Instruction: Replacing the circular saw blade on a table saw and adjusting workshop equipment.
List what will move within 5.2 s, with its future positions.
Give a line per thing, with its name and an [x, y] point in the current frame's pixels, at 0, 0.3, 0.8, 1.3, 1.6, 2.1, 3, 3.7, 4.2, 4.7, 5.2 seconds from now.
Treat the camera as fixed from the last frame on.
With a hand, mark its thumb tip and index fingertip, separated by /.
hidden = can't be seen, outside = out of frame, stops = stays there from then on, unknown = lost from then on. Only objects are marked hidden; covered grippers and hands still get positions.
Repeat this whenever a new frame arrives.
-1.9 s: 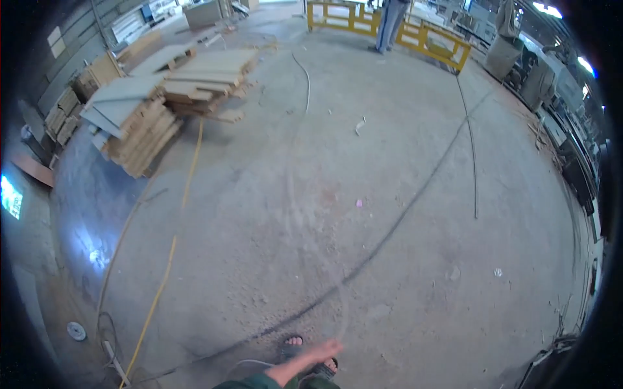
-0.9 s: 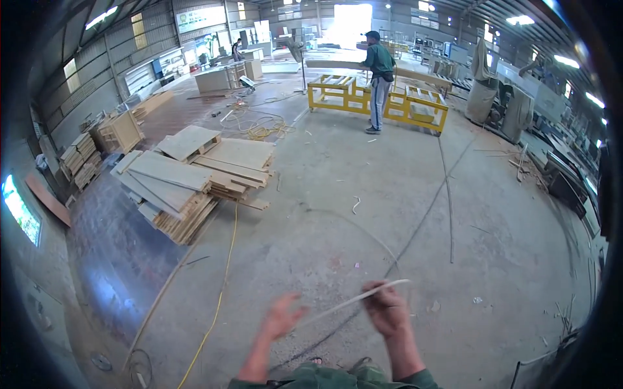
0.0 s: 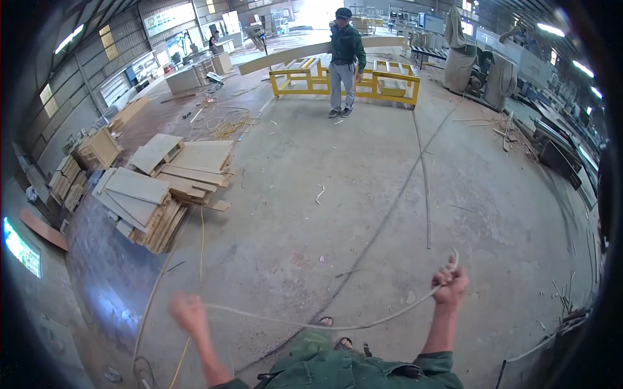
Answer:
long grey-white flexible cord: [331, 328] [420, 249] [387, 207] [433, 273] [531, 231] [520, 204] [548, 186] [556, 150] [553, 170] [563, 150] [570, 144]
left hand: [193, 302]/[180, 295] [388, 283]/[380, 287] [275, 176]/[269, 182] [349, 229]/[338, 215] [497, 243]/[496, 232] [506, 162]/[505, 158] [487, 152]/[478, 162] [532, 115]/[530, 117] [546, 125]/[546, 126] [545, 127]/[544, 128] [554, 128]/[554, 131]
right hand: [459, 264]/[454, 260] [431, 244]/[425, 237] [498, 291]/[501, 295] [533, 277]/[532, 276] [550, 238]/[549, 234] [542, 266]/[543, 269] [591, 228]/[590, 228] [588, 200]/[587, 201] [600, 200]/[600, 204] [592, 178]/[593, 177] [597, 179]/[598, 181]

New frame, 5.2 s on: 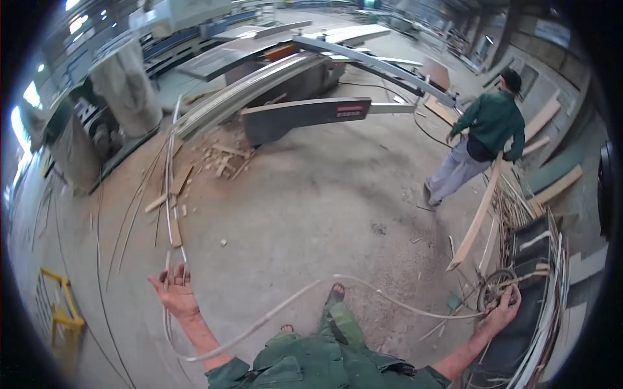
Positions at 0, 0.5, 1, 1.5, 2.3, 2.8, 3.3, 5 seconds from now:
long grey-white flexible cord: [263, 321] [362, 168] [278, 92] [373, 69] [359, 85] [293, 86] [293, 86] hidden
left hand: [149, 278]/[163, 269] [226, 145]/[246, 132] [259, 106]/[262, 115] [286, 158]/[284, 164] [311, 134]/[309, 145] [216, 43]/[219, 51] [322, 247]/[323, 247] [72, 289]/[75, 291]
right hand: [511, 290]/[513, 286] [492, 168]/[496, 169] [439, 82]/[441, 84] [390, 49]/[386, 50] [343, 52]/[345, 50] [320, 77]/[323, 71] [272, 143]/[278, 145] [93, 218]/[94, 220]

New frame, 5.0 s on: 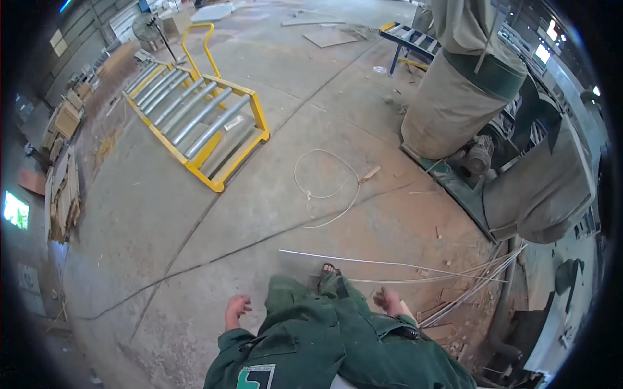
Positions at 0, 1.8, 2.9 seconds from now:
left hand: [245, 299]/[246, 300] [246, 70]/[249, 72] [220, 39]/[222, 40]
right hand: [382, 288]/[378, 290] [315, 46]/[315, 47] [257, 15]/[257, 16]

